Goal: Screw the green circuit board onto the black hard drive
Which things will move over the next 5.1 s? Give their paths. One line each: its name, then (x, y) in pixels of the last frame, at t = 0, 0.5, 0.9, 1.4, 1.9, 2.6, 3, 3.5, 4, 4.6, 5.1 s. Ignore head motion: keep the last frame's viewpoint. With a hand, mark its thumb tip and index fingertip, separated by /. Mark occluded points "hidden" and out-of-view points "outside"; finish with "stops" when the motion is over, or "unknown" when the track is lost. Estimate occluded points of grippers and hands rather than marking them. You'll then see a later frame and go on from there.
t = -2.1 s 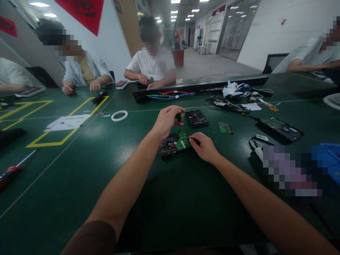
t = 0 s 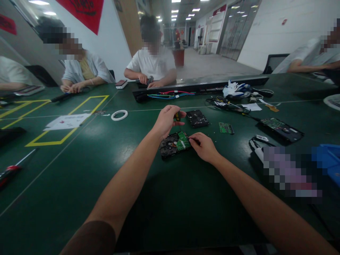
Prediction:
left hand: (181, 107)/(180, 109) (182, 108)/(184, 111) (181, 108)/(184, 110) (182, 108)/(181, 110) (182, 109)/(186, 112) (183, 108)/(186, 111) (186, 107)/(185, 112) (188, 109)/(183, 113) (187, 108)/(181, 113) (182, 107)/(183, 109) (182, 108)/(185, 111)

